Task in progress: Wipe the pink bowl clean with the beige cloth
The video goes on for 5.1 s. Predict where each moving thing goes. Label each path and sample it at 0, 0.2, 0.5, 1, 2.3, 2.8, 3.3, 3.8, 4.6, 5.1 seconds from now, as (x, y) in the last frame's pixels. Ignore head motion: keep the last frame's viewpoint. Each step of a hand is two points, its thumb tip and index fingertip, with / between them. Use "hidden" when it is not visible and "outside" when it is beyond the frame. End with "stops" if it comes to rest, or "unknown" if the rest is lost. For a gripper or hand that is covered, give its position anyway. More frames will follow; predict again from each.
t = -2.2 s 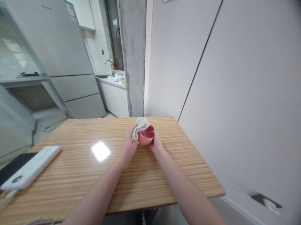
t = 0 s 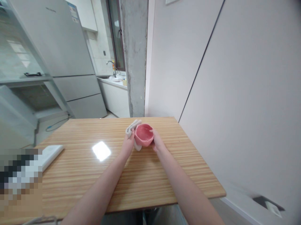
left hand: (134, 129)/(137, 123) (140, 132)/(142, 126) (138, 131)/(136, 124) (143, 133)/(138, 125) (137, 132)/(133, 123) (137, 131)/(136, 124) (139, 132)/(139, 125) (136, 130)/(137, 123) (141, 132)/(137, 122) (140, 130)/(139, 123)
right hand: (150, 130)/(149, 128) (152, 129)/(151, 128) (146, 131)/(150, 129) (148, 129)/(149, 129) (143, 131)/(143, 131) (143, 131)/(146, 129) stops

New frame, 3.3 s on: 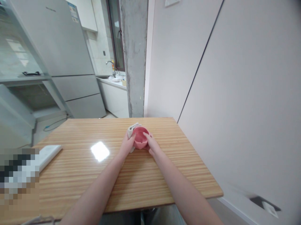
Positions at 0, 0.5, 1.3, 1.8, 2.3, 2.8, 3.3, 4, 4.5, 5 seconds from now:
right hand: (144, 132)/(145, 131) (143, 131)/(144, 132) (145, 131)/(145, 130) (145, 132)/(147, 130) (144, 132)/(143, 131) (148, 131)/(147, 130) (146, 133)/(146, 132) (146, 135)/(145, 132) (150, 133)/(150, 131) (146, 132)/(144, 132)

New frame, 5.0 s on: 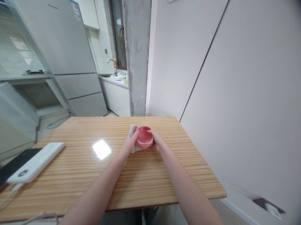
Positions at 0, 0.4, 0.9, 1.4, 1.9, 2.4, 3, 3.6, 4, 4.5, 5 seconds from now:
beige cloth: (134, 134) (133, 134) (133, 133) (133, 132) (136, 134) (132, 131) (133, 130) (133, 131) (135, 131) (132, 132) (141, 143)
right hand: (148, 130)/(145, 131) (149, 130)/(150, 130) (150, 130)/(149, 128) (149, 130)/(148, 128) (152, 129)/(151, 128) (146, 130)/(146, 130) (148, 129)/(147, 129) (147, 130)/(148, 128) (150, 129)/(150, 128) (145, 132)/(147, 128) (153, 132)/(152, 128)

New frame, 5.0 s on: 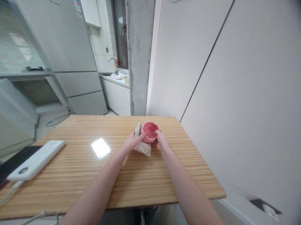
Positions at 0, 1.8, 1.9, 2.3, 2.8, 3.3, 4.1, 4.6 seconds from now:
pink bowl: (150, 133) (171, 131) stops
beige cloth: (142, 142) (141, 132) (141, 132) (142, 135) (138, 133) (136, 138) (137, 136) (140, 136)
left hand: (145, 133)/(144, 131) (137, 129)/(141, 128) (137, 128)/(141, 129) (143, 131)/(142, 130) (124, 125)/(127, 124) (119, 136)/(117, 134) (129, 131)/(129, 124) (147, 142)/(150, 140)
right hand: (154, 132)/(152, 128) (161, 124)/(159, 121) (150, 127)/(146, 129) (142, 136)/(142, 133) (152, 130)/(152, 127) (156, 137)/(157, 131) (150, 139)/(147, 133) (148, 135)/(146, 132)

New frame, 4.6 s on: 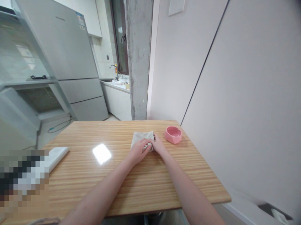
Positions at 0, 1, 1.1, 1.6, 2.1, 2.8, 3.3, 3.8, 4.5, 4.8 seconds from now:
pink bowl: (173, 134) (173, 134) (173, 134) (173, 134) (173, 133) (120, 133) (92, 137) stops
beige cloth: (143, 140) (191, 161) (191, 161) (191, 161) (191, 161) (191, 161) (191, 161) (194, 161) (118, 158) (85, 161)
left hand: (150, 146)/(152, 144) (144, 150)/(145, 151) (143, 150)/(146, 148) (143, 151)/(147, 149) (145, 148)/(147, 148) (124, 142)/(119, 139) (99, 143)/(93, 142) (104, 139)/(103, 135) (114, 154)/(117, 144) (78, 158)/(79, 144)
right hand: (150, 139)/(148, 136) (151, 148)/(145, 136) (144, 148)/(137, 138) (143, 148)/(137, 143) (166, 135)/(166, 135) (145, 141)/(144, 134) (144, 143)/(142, 142) (171, 145)/(169, 143) (147, 139)/(146, 139) (145, 142)/(143, 142)

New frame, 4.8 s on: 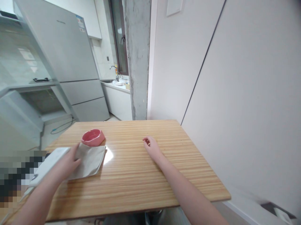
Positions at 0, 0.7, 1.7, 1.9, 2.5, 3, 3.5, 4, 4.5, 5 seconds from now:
pink bowl: (93, 138) (93, 138) (94, 136) (100, 134) (143, 142) (142, 143) (142, 143) (145, 142) (146, 141) (152, 137)
beige cloth: (87, 161) (74, 163) (74, 163) (74, 163) (74, 163) (74, 163) (91, 166) (140, 141) (140, 142) (147, 139)
left hand: (80, 158)/(81, 144) (148, 149)/(151, 142) (103, 138)/(98, 140) (108, 136)/(106, 138) (145, 151)/(143, 151) (104, 141)/(106, 138) (90, 160)/(83, 160) (137, 148)/(140, 145) (145, 150)/(146, 151) (153, 147)/(155, 148)
right hand: (145, 142)/(143, 141) (148, 143)/(144, 140) (150, 143)/(147, 140) (150, 141)/(147, 139) (148, 138)/(146, 134) (149, 138)/(146, 135) (149, 138)/(146, 135) (149, 138)/(146, 135) (149, 136)/(148, 133) (156, 133)/(158, 129)

